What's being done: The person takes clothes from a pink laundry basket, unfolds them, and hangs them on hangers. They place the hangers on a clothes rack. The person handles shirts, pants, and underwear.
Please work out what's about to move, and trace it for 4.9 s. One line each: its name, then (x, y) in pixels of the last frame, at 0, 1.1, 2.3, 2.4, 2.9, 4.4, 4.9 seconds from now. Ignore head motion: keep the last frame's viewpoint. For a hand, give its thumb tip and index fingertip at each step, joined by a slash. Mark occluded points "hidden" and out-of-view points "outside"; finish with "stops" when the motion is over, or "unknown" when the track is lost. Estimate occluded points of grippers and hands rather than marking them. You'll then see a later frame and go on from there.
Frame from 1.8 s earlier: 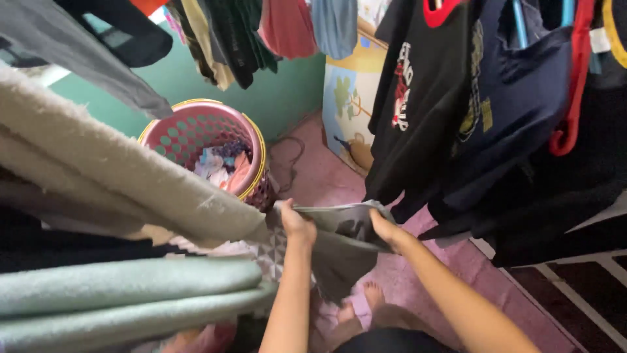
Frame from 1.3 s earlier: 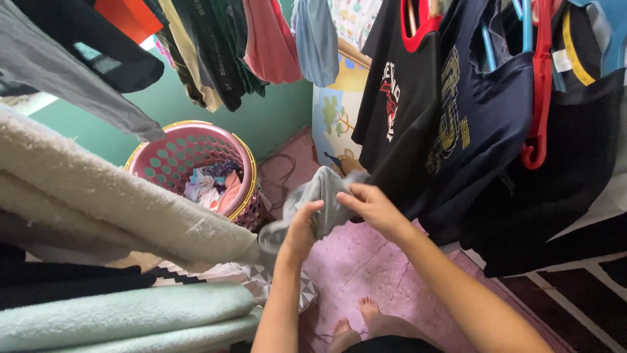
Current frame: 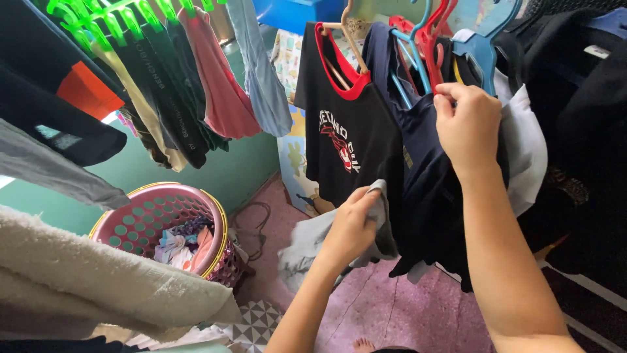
gray Mickey Mouse shirt: (328, 240) (375, 244) (309, 277) (313, 275) (315, 257) (324, 248) (330, 250)
red plastic hanger: (431, 54) (452, 144) (341, 239) (340, 239) (320, 228) (360, 204) (360, 211)
left hand: (365, 222)/(382, 194) (375, 214)/(390, 188) (251, 228)/(267, 217) (248, 208)/(263, 214) (257, 217)/(266, 213) (242, 225)/(237, 229) (238, 223)/(237, 212)
right hand: (436, 97)/(436, 89) (426, 210)/(436, 207) (374, 274)/(369, 262) (376, 272)/(371, 259) (368, 248)/(360, 238) (407, 230)/(402, 224) (406, 236)/(400, 227)

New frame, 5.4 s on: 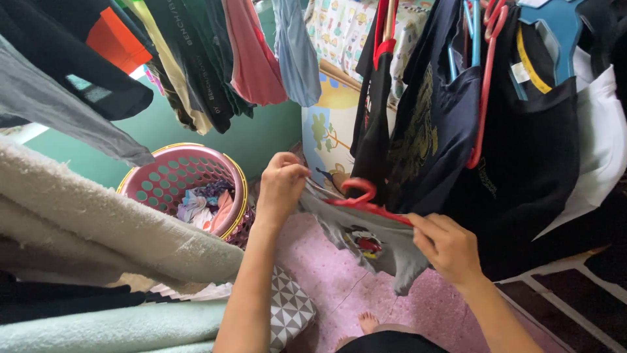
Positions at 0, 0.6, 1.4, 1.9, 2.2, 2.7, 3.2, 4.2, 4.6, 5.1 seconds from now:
gray Mickey Mouse shirt: (367, 238) (341, 225) (323, 222) (318, 231) (318, 225) (302, 226) (320, 215) (322, 216) (310, 206) (335, 226)
red plastic hanger: (361, 205) (330, 188) (269, 175) (283, 193) (287, 189) (243, 182) (273, 177) (253, 172) (255, 166) (352, 173)
left hand: (302, 180)/(309, 176) (330, 195)/(324, 185) (265, 177)/(259, 179) (286, 193)/(275, 198) (288, 188)/(277, 195) (240, 182)/(236, 187) (273, 176)/(270, 181) (252, 171)/(248, 176) (252, 167)/(249, 169) (279, 158)/(273, 140)
right hand: (416, 224)/(410, 216) (408, 214)/(410, 200) (425, 214)/(423, 210) (397, 233)/(395, 228) (382, 226)/(382, 227) (411, 194)/(412, 196) (395, 196)/(395, 198) (437, 189)/(425, 186) (436, 210)/(439, 203) (361, 193)/(353, 188)

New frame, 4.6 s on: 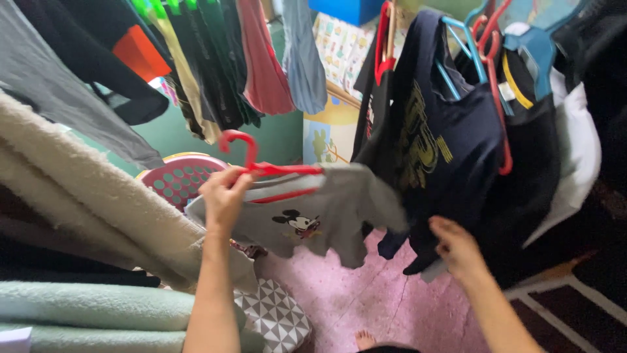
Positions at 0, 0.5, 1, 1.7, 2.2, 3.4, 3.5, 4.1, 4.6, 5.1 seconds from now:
gray Mickey Mouse shirt: (309, 216) (333, 236) (367, 249) (339, 145) (352, 126) (393, 172) stops
red plastic hanger: (260, 172) (351, 181) (337, 159) (352, 3) outside hidden hidden hidden hidden hidden
peach bra: (220, 219) (220, 219) (220, 219) (220, 219) (220, 219) (220, 219) (220, 219) (212, 222) (203, 228) (217, 170)
left hand: (257, 173)/(254, 174) (282, 165)/(277, 149) (296, 175)/(309, 186) (320, 143)/(331, 138) (334, 149)/(339, 123) (285, 186)/(276, 184) (275, 187)/(265, 184) (206, 213)/(191, 210) (193, 230)/(176, 226) (221, 178)/(203, 170)
right hand: (429, 219)/(433, 213) (359, 199)/(352, 194) (350, 182)/(331, 170) (346, 16)/(345, 15) (346, 14)/(348, 2) (291, 243)/(295, 247) (277, 236)/(279, 241) (223, 208)/(220, 204) (207, 230)/(205, 232) (210, 141)/(209, 142)

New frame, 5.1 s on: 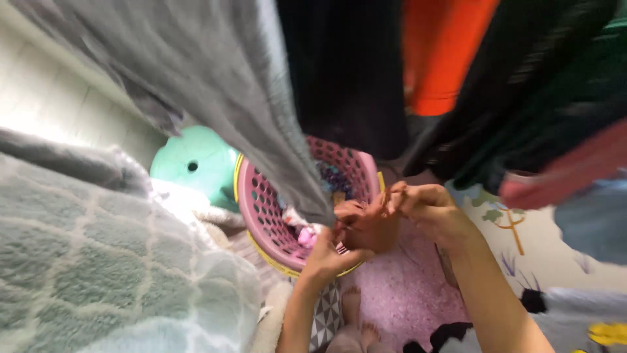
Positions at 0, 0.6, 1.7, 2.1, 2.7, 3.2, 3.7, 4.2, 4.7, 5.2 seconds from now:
peach bra: (370, 226) (530, 206) (465, 189) (442, 194) (416, 204) (406, 265) (413, 267) (411, 258) (453, 271) (478, 266)
dark navy underwear: hidden hidden (375, 232) (360, 249) (354, 252) outside (444, 345) (404, 295) (357, 256) outside
left hand: (371, 254)/(355, 220) outside/(604, 124) (362, 229)/(360, 222) (336, 222)/(337, 216) (325, 207)/(326, 210) (392, 209)/(396, 203) (385, 225)/(383, 219) (337, 165)/(334, 166) (343, 175)/(336, 164) (437, 286)/(436, 215)
right hand: (397, 209)/(395, 212) outside (526, 194)/(480, 183) (492, 197)/(464, 187) (462, 201)/(435, 201) (388, 242)/(389, 214) (400, 225)/(397, 234) (415, 232)/(419, 241) (447, 229)/(440, 235) (491, 218)/(483, 206)

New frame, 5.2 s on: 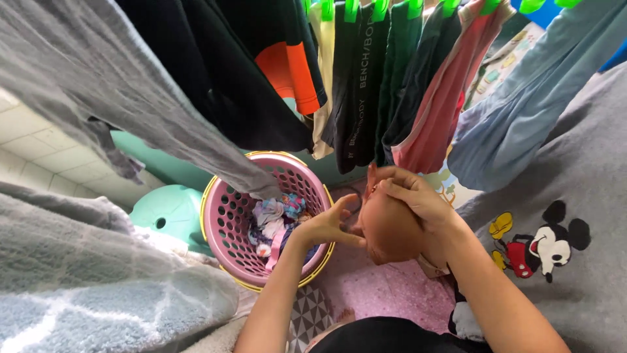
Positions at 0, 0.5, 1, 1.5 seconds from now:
peach bra: (392, 227) (373, 189) (368, 196) (395, 200)
left hand: (364, 249)/(357, 199) (346, 180)/(344, 155) (343, 160)/(342, 142) (375, 187)/(383, 167)
right hand: (378, 184)/(373, 178) (395, 203)/(389, 172) (399, 204)/(395, 174) (423, 164)/(412, 156)

